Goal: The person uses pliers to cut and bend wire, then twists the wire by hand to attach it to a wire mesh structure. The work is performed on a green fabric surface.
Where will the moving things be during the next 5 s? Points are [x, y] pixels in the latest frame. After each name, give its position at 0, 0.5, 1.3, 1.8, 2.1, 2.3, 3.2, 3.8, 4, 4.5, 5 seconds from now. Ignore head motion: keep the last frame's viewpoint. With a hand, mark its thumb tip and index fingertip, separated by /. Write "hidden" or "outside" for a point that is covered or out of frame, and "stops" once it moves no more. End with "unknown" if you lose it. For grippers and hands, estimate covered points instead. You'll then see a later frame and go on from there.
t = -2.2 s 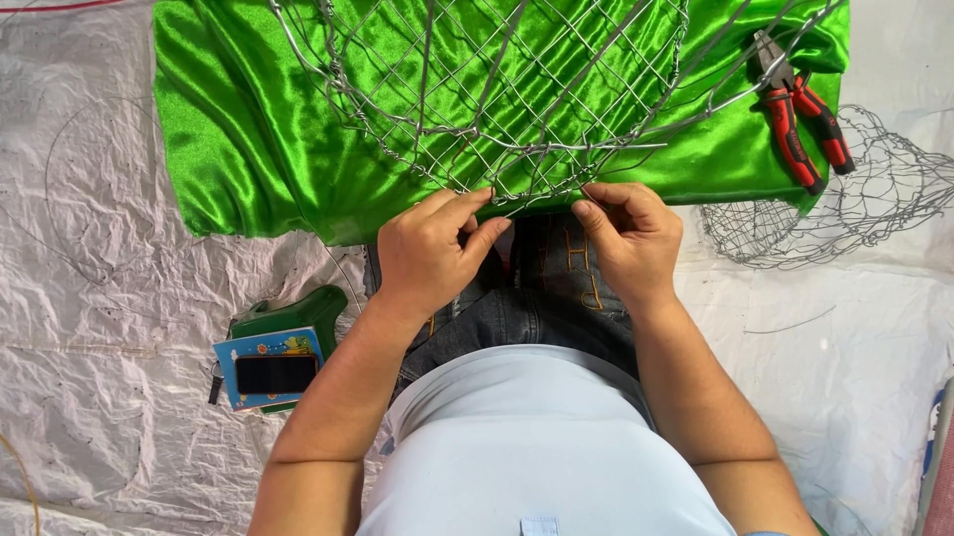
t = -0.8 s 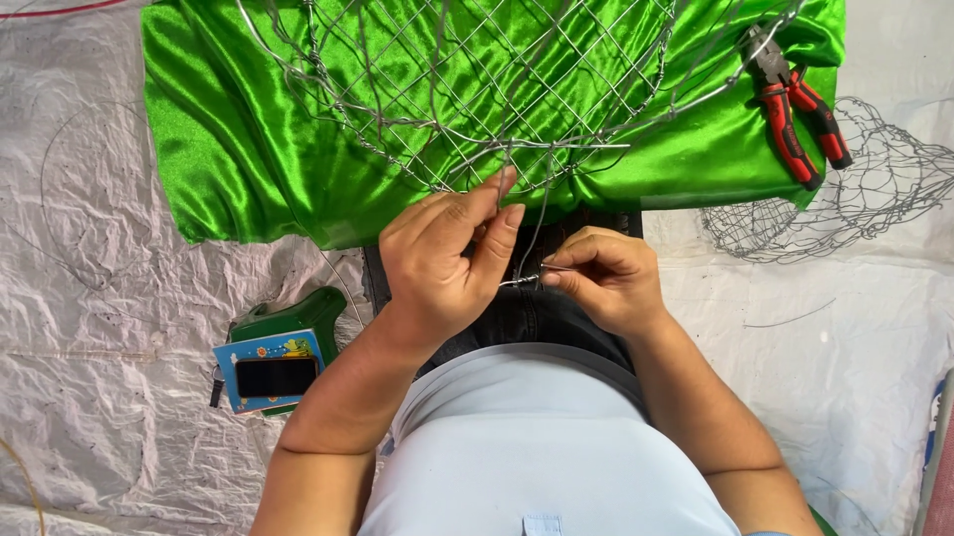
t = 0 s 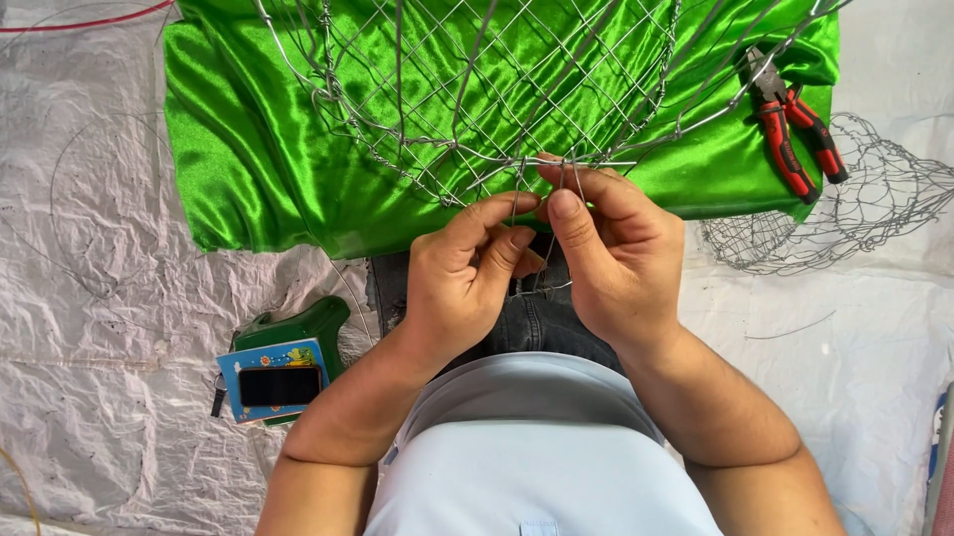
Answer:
short piece of wire: [577, 182] [599, 166] [641, 136] [638, 132] [664, 154] [720, 201] [618, 199] [596, 214] [580, 218] [540, 235] [638, 148]
left hand: [527, 229]/[536, 200] [517, 213]/[536, 180] [537, 196]/[554, 169] [528, 188]/[547, 188] [535, 203]/[517, 182] [509, 201]/[482, 194] [508, 223]/[485, 209] [516, 220]/[489, 195] [514, 223]/[489, 193] [493, 231]/[478, 227] [476, 241]/[469, 244]
right hand: [556, 193]/[540, 175] [617, 190]/[621, 173] [621, 137]/[627, 117] [618, 127]/[639, 134] [647, 157]/[684, 112] [692, 194]/[718, 177] [605, 200]/[609, 186] [578, 207]/[588, 209] [563, 214]/[575, 216] [528, 230]/[538, 234] [635, 133]/[619, 109]

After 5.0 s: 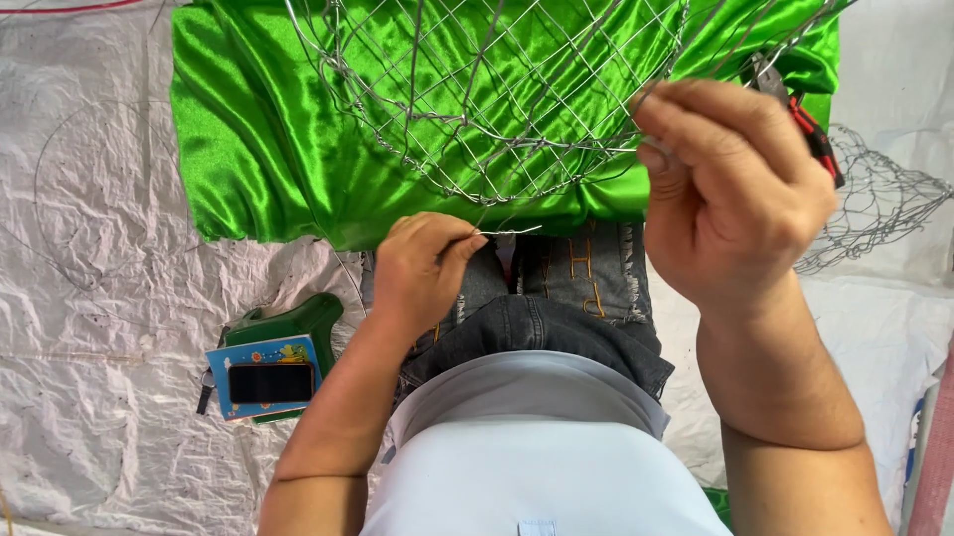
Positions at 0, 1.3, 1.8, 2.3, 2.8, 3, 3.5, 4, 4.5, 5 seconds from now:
large wire mesh basket: [504, 94] [510, 104] [510, 98] [520, 103] [519, 105] [521, 105] [525, 107] [541, 105] [536, 105] [528, 111]
short piece of wire: [659, 146] [622, 223] [547, 213] [580, 214] [580, 209] [579, 213] [643, 224] [605, 233] [614, 211] [611, 209]
left hand: [481, 237]/[474, 240] [478, 213]/[483, 196] [484, 212]/[487, 210] [514, 203]/[517, 198] [481, 204]/[482, 202] [487, 204]/[488, 211] [573, 217]/[566, 203] [546, 209]/[552, 182] [559, 218]/[544, 189] [514, 198]/[504, 197]
right hand: [658, 130]/[640, 107] [607, 198]/[616, 194] [543, 212]/[544, 201] [572, 214]/[573, 200] [565, 195]/[570, 189] [567, 202]/[571, 196] [635, 211]/[644, 213] [592, 218]/[600, 222] [592, 200]/[600, 191] [592, 196]/[604, 196]

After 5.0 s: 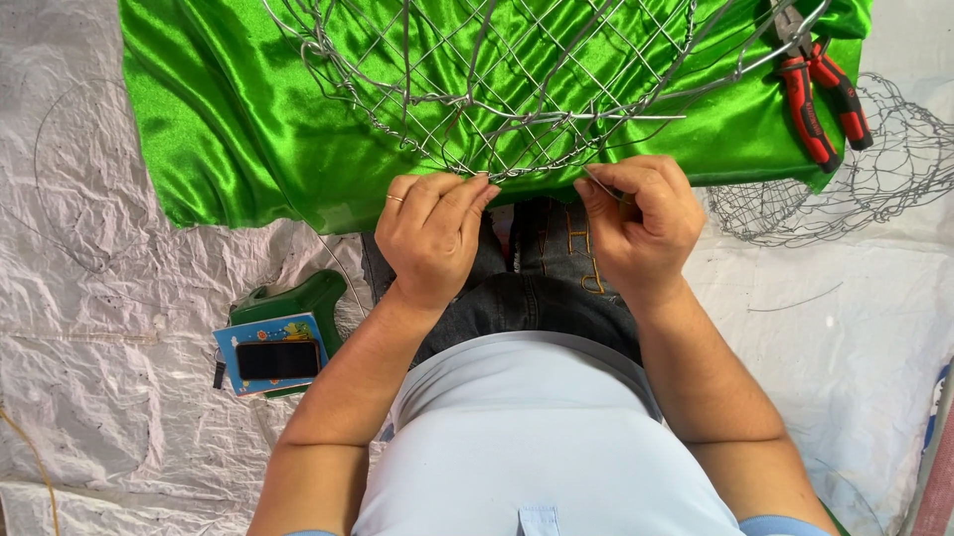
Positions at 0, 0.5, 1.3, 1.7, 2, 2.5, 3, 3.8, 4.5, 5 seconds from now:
short piece of wire: [602, 186] [603, 181] [614, 187] [581, 192] [550, 183] [551, 179] [595, 188] [609, 133] [604, 140] [643, 152]
left hand: [496, 177]/[484, 177] [493, 173]/[486, 176] [485, 179]/[483, 163] [517, 183]/[496, 164] [519, 170]/[516, 158] [517, 163]/[512, 177] [505, 193]/[482, 186] [567, 83]/[608, 48] [580, 96]/[531, 136] [582, 121]/[567, 108]
right hand: [582, 172]/[594, 172] [583, 170]/[589, 164] [600, 181]/[597, 171] [569, 183]/[572, 160] [545, 162]/[552, 138] [550, 157]/[555, 134] [570, 170]/[586, 163] [603, 115]/[605, 95] [604, 121]/[602, 115] [625, 141]/[650, 130]

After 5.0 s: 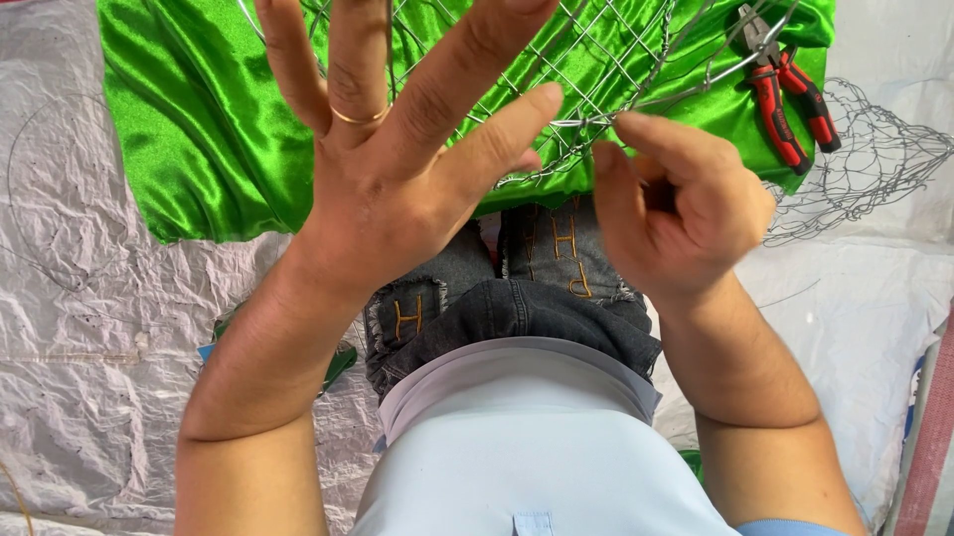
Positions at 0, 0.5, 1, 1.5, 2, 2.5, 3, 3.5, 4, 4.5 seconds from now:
large wire mesh basket: [489, 82] [486, 85] [491, 83] [488, 77] [487, 22] outside outside outside outside outside
short piece of wire: [626, 144] [646, 194] [591, 174] [576, 171] [595, 68] [589, 35] [548, 147] [530, 133] [526, 88] [530, 118]
left hand: [567, 116]/[553, 104] [478, 188]/[462, 182] [491, 177]/[480, 173] [484, 175]/[480, 178] [467, 113]/[445, 77] [472, 109]/[440, 84] [476, 90]/[447, 67] [479, 91]/[464, 67] [476, 99]/[457, 70] [483, 103]/[460, 78]
right hand: [608, 135]/[631, 123] [617, 176]/[642, 216] [576, 165]/[582, 153] [553, 154]/[552, 153] [560, 53]/[576, 49] [549, 18]/[571, 9] [562, 157]/[549, 142] [527, 127]/[522, 99] [517, 96]/[531, 94] [525, 135]/[527, 116]

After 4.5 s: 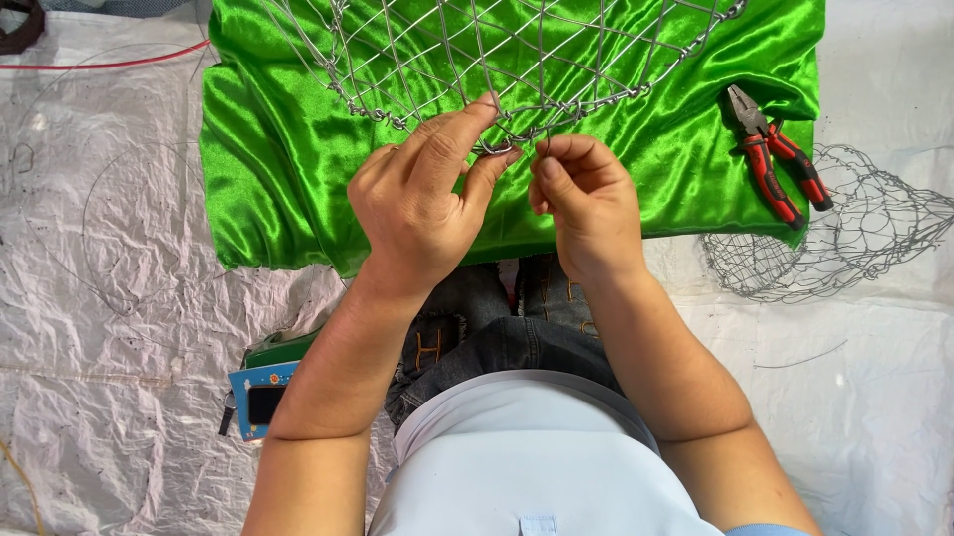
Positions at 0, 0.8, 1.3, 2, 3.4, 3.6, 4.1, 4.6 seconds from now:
large wire mesh basket: [517, 51] [530, 101] [518, 120] [515, 130] [513, 121] [513, 125] stops
short piece of wire: [547, 152] [557, 253] [559, 275] [539, 269] [560, 262] [592, 224] [575, 169] [585, 180]
left hand: [508, 135]/[491, 113] [532, 203]/[532, 187] [516, 220]/[517, 210] [518, 271]/[517, 256] [527, 207]/[535, 190] [528, 213]/[520, 181] [532, 181]/[535, 156] [523, 178]/[526, 177]
right hand: [543, 165]/[545, 151] [561, 264]/[560, 252] [555, 274]/[558, 266] [538, 260]/[533, 250] [562, 264]/[561, 254] [592, 236]/[589, 213] [560, 187]/[569, 165] [563, 173]/[567, 177]

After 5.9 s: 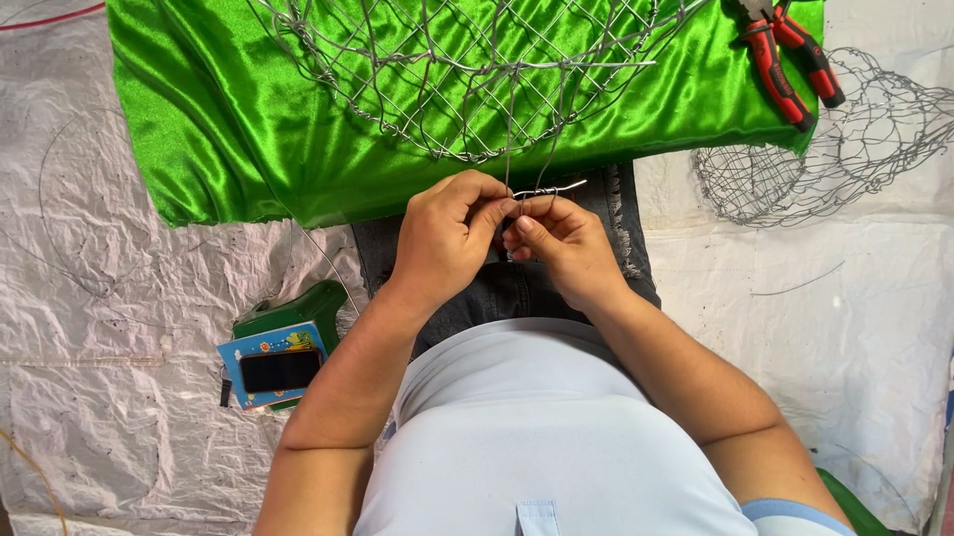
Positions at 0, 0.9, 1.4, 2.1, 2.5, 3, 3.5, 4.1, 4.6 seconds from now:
short piece of wire: [510, 220] hidden hidden [516, 226] [511, 213] [514, 213] [513, 206] [514, 199] [513, 208]
left hand: [509, 194]/[508, 197] [462, 115]/[441, 99] [447, 152]/[427, 148] [512, 202]/[509, 190] [511, 208]/[510, 181] [510, 209]/[514, 197] [512, 203]/[513, 205] [516, 209]/[506, 189] [518, 215]/[519, 217]
right hand: [517, 218]/[511, 213] [626, 101]/[641, 85] [633, 143]/[657, 99] [522, 246]/[519, 236] [509, 224]/[510, 218] [506, 214]/[508, 214] [505, 228]/[505, 222] [516, 231]/[517, 222] [514, 231]/[524, 225]

